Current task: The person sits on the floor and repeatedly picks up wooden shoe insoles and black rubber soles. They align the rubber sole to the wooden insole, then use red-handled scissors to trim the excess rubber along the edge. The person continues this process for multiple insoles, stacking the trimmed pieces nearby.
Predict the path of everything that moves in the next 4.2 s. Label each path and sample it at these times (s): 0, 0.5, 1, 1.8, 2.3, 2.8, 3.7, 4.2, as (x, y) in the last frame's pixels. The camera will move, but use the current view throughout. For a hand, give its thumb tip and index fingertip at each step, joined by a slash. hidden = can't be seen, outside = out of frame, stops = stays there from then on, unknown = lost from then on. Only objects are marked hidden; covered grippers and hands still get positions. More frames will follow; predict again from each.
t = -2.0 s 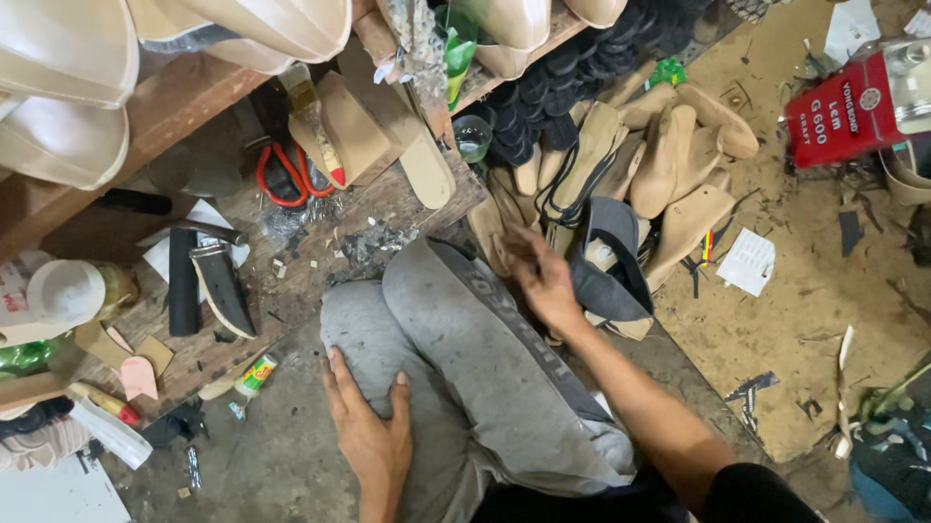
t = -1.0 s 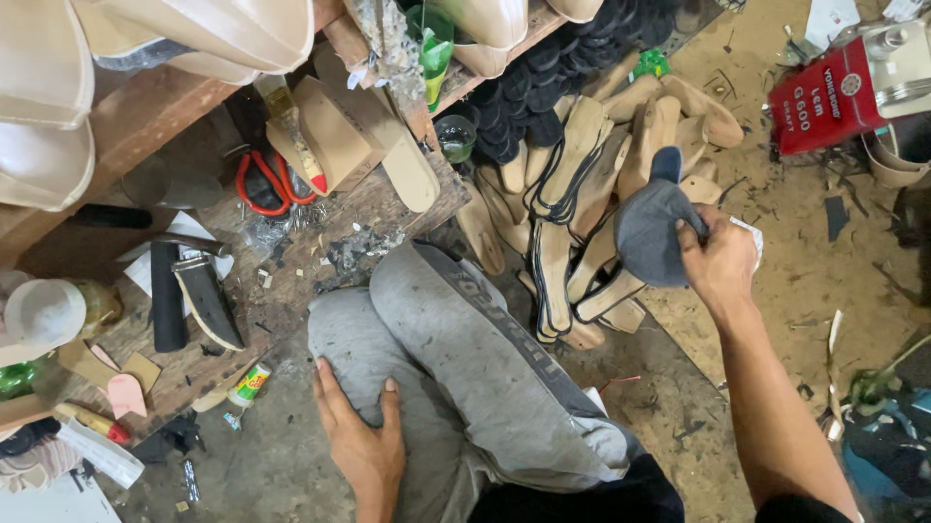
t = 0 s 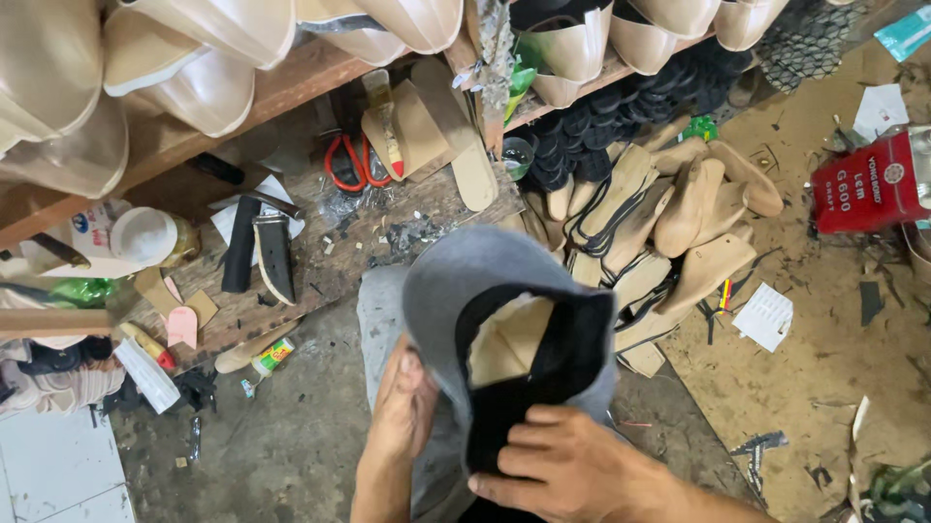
gray baseball cap: (509, 341) (502, 378) (722, 275) (709, 76) (685, 67) (677, 69) (662, 73) (662, 73)
thick stack of tan and black insoles: (611, 200) (611, 200) (611, 200) (611, 200) (611, 200) (611, 200) (628, 191) (471, 291)
left hand: (411, 354)/(438, 302) (430, 366)/(432, 347) (439, 367)/(446, 335) (401, 370)/(382, 340) (394, 368)/(380, 342) (395, 366)/(379, 339) (398, 357)/(381, 330) (441, 306)/(463, 267)
right hand: (513, 494)/(470, 473) (538, 366)/(598, 295) (755, 301)/(763, 281) (690, 73)/(702, 89) (669, 53)/(685, 68) (680, 36)/(672, 58) (591, 204)/(626, 221) (494, 344)/(514, 272)

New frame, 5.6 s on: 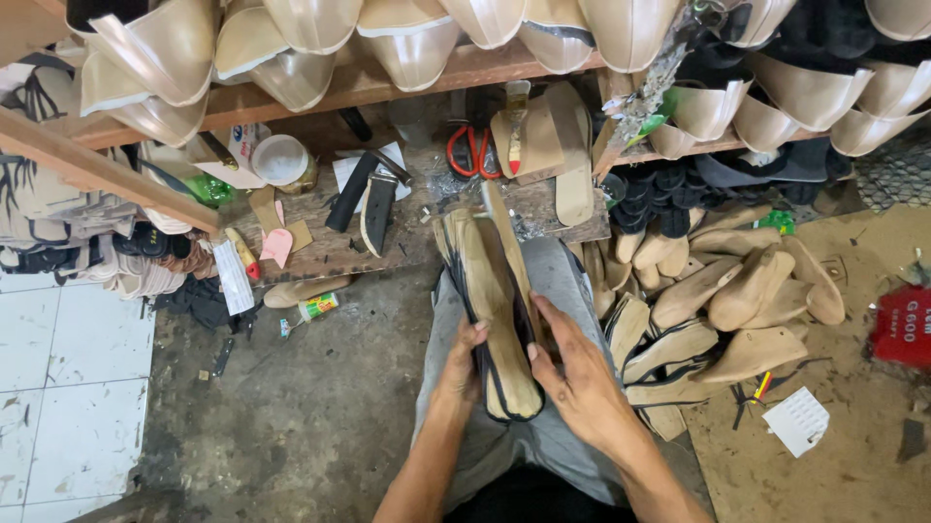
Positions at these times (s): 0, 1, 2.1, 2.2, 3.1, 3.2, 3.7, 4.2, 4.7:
thick stack of tan and black insoles: (492, 308) (392, 231) (393, 220) stops
wooden shoe last: (749, 291) (749, 291) (749, 291) (749, 291) (754, 320) (730, 331) (484, 338) (492, 313) (499, 302)
left hand: (481, 324)/(490, 298) (391, 246)/(384, 219) (488, 314)/(483, 276) (486, 313)/(483, 276) (488, 309)/(483, 278) (504, 307)/(509, 281) (472, 341)/(499, 314) (426, 299)/(402, 270) (423, 303)/(404, 278)
right hand: (529, 349)/(536, 294) (538, 336)/(536, 308) (684, 306)/(697, 298) (714, 318)/(717, 318) (802, 385)/(792, 375) (824, 389)/(793, 368) (506, 379)/(522, 300) (539, 350)/(542, 306) (549, 317)/(565, 281)

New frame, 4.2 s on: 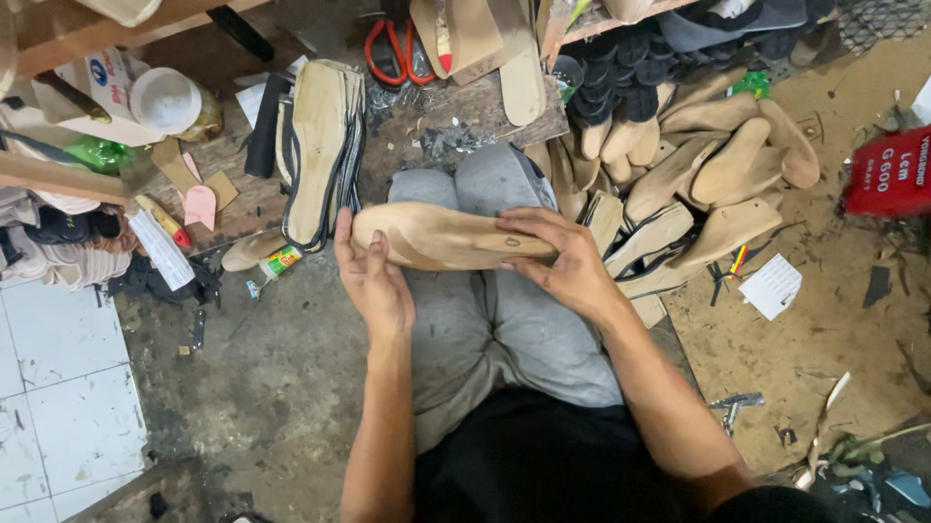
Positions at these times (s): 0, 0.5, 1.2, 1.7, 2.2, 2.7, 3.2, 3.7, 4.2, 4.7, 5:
thick stack of tan and black insoles: (321, 153) (321, 153) (324, 140) (327, 137) (325, 138) (294, 152) (293, 164) (286, 161) (285, 141) (281, 158) (283, 154)
wooden shoe last: (451, 238) (457, 225) (460, 212) (458, 213) (460, 212) (462, 206) (461, 205) (462, 203) (456, 210) (459, 215) (488, 212)
left hand: (378, 235)/(346, 208) (377, 240)/(351, 216) (350, 198)/(288, 155) (349, 194)/(293, 147) (329, 189)/(287, 143) (285, 197)/(285, 175) (256, 228)/(305, 193) (310, 207)/(238, 178) (328, 188)/(251, 163) (335, 205)/(280, 182) (434, 224)/(434, 186)
right hand: (506, 270)/(502, 221) (512, 232)/(524, 189) (509, 212)/(545, 156) (510, 213)/(543, 155) (510, 212)/(545, 156) (509, 208)/(547, 152) (508, 206)/(544, 150) (508, 204)/(542, 149) (510, 209)/(544, 155) (512, 218)/(551, 161) (585, 212)/(589, 190)

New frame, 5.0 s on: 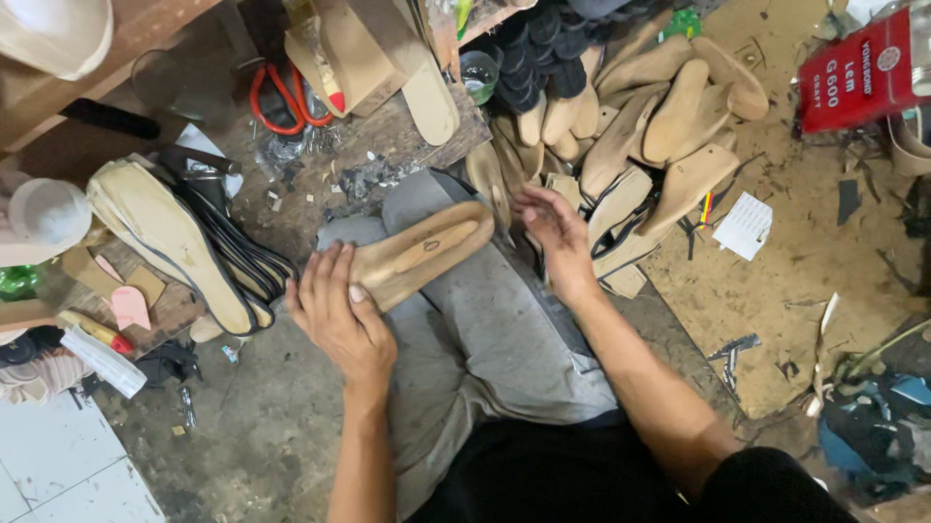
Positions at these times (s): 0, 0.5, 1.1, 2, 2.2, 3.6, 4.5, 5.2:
wooden shoe last: (415, 257) (414, 249) (411, 247) (387, 260) (387, 260) (394, 262) (398, 256) (398, 256)
small stack of tan and black insoles: (549, 220) (549, 220) (555, 211) (255, 342) (141, 374) (151, 309) stops
small stack of tan and black insoles: (618, 208) (618, 208) (618, 208) (618, 208) (618, 208) (608, 208) (525, 189) (145, 300)
left hand: (359, 286)/(350, 244) (361, 283)/(351, 244) (362, 280)/(352, 244) (340, 358)/(305, 318) (204, 380)/(161, 370) (388, 296)/(360, 260) (436, 338)/(388, 287) (171, 329)/(133, 316)
right hand: (526, 216)/(526, 191) (580, 245)/(598, 235) (540, 261)/(578, 220) (423, 364)/(401, 288) (477, 286)/(480, 234) (585, 233)/(617, 213) (526, 285)/(533, 226) (593, 220)/(591, 205)

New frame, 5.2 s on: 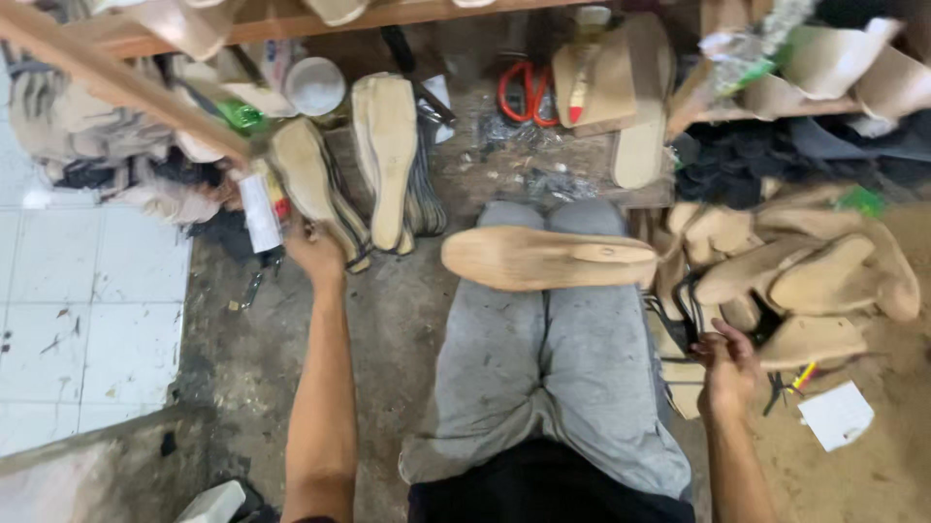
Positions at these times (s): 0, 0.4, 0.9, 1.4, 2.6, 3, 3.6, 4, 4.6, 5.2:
small stack of tan and black insoles: (684, 372) (684, 372) (713, 361) (752, 268) (315, 187) stops
stack of black-faced insoles: (712, 308) (712, 308) (712, 308) (712, 308) (712, 308) (712, 308) (696, 302) (695, 304) (695, 307) (891, 306)
left hand: (320, 221)/(301, 195) (456, 283)/(446, 246) (484, 285)/(479, 250) (552, 335)/(548, 292) (496, 293)/(485, 251) (503, 284)/(495, 246) (505, 282)/(497, 245) (507, 282)/(497, 244) (505, 283)/(497, 243) (606, 372)/(642, 332)
right hand: (715, 328)/(717, 314) (712, 376)/(729, 390) (706, 341)/(703, 339) (680, 346)/(706, 309) (720, 356)/(719, 347) (711, 324)/(712, 319) (666, 353)/(687, 344) (661, 357)/(689, 344) (650, 369)/(664, 331) (706, 399)/(717, 380)

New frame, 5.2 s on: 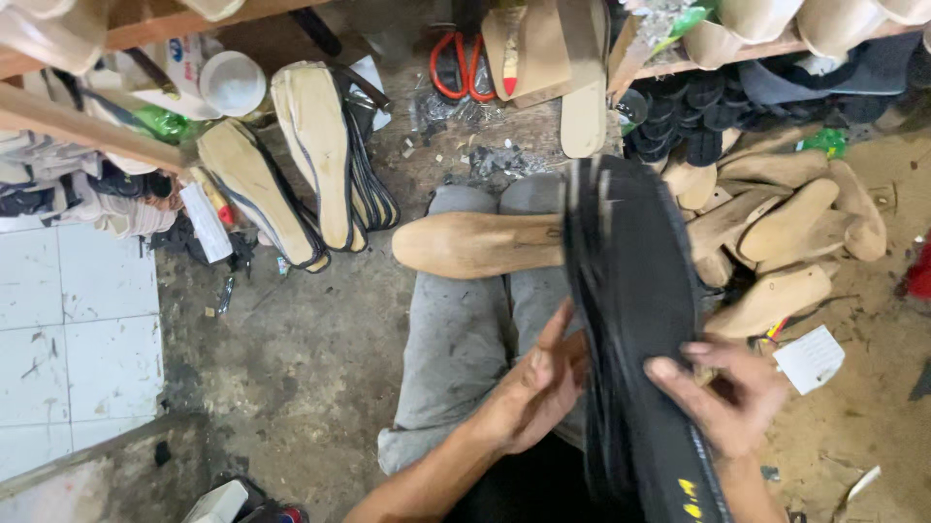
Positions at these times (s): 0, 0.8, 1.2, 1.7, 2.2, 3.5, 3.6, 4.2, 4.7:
stack of black-faced insoles: (640, 341) (428, 266) (400, 278) (327, 303) (322, 303) (336, 312) (292, 327) (374, 316) (373, 324)
single black insole: hidden (454, 272) (449, 308) (479, 338) (479, 338) hidden hidden hidden hidden
single black insole: hidden hidden (422, 288) (348, 296) (414, 302) hidden hidden hidden hidden
single black insole: hidden hidden hidden hidden (344, 299) (431, 318) (448, 326) (498, 339) (498, 339)
left hand: (542, 355)/(583, 308) (449, 290)/(455, 255) (399, 308)/(422, 283) (333, 337)/(378, 278) (313, 333)/(367, 291) (352, 341)/(368, 308) (294, 342)/(344, 305) (380, 337)/(421, 306) (377, 332)/(413, 295)
right hand: (646, 370)/(652, 352) (497, 404)/(484, 328) (517, 401)/(488, 344) (421, 434)/(407, 355) (518, 391)/(489, 338) (516, 406)/(488, 353) (529, 403)/(504, 350) (452, 412)/(429, 333) (449, 404)/(443, 321)

